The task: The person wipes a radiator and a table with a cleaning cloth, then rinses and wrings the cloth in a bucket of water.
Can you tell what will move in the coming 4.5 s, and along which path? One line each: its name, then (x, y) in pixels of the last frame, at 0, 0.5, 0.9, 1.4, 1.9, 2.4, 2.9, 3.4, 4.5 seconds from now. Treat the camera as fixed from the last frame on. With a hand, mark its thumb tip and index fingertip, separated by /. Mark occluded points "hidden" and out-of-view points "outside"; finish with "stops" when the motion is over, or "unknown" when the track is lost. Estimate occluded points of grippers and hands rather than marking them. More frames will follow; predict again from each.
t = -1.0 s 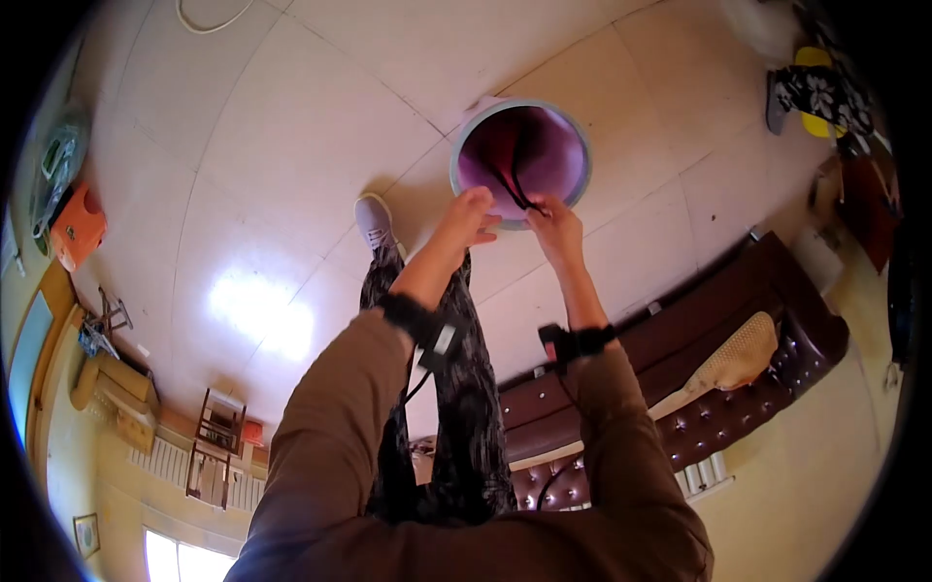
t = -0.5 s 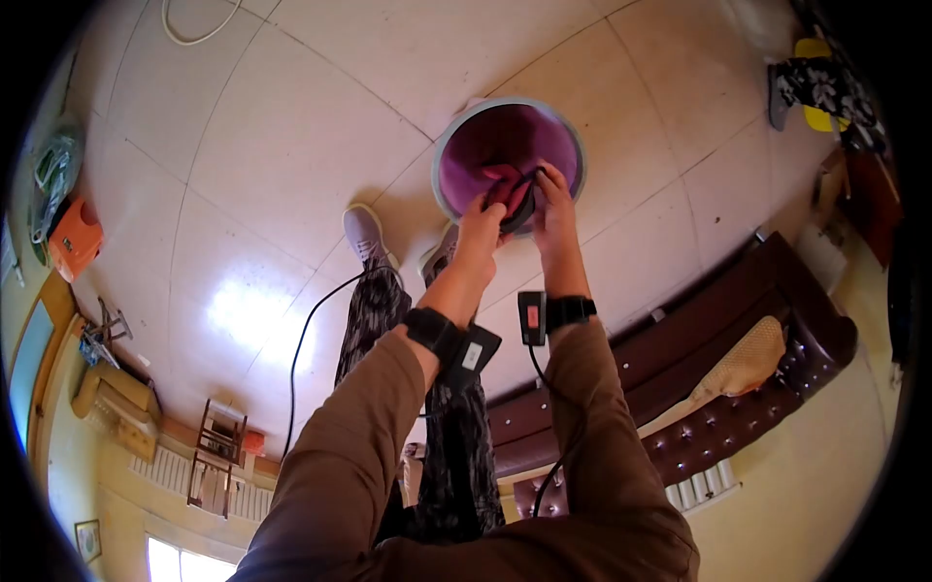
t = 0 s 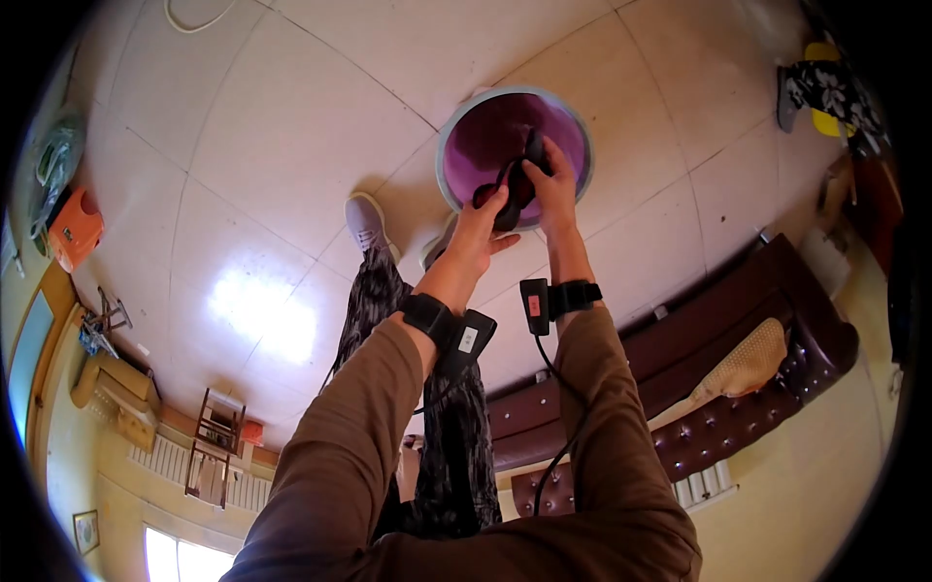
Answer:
red and dark gray cleaning cloth: (515, 185) (510, 189) (527, 205) (525, 201) (525, 215) (519, 188) (519, 184) (562, 256) hidden
left hand: (502, 181)/(499, 189) (507, 167)/(514, 173) (534, 196)/(539, 210) (542, 228)/(529, 222) (545, 211)/(541, 224) (537, 203)/(518, 187) (534, 201)/(514, 182) (559, 281)/(534, 220) unknown
right hand: (526, 160)/(534, 141) (565, 201)/(559, 186) (535, 163)/(518, 149) (522, 168)/(514, 159) (517, 190)/(516, 175) (504, 155)/(502, 153) (514, 153)/(512, 151) (606, 251)/(600, 216) unknown

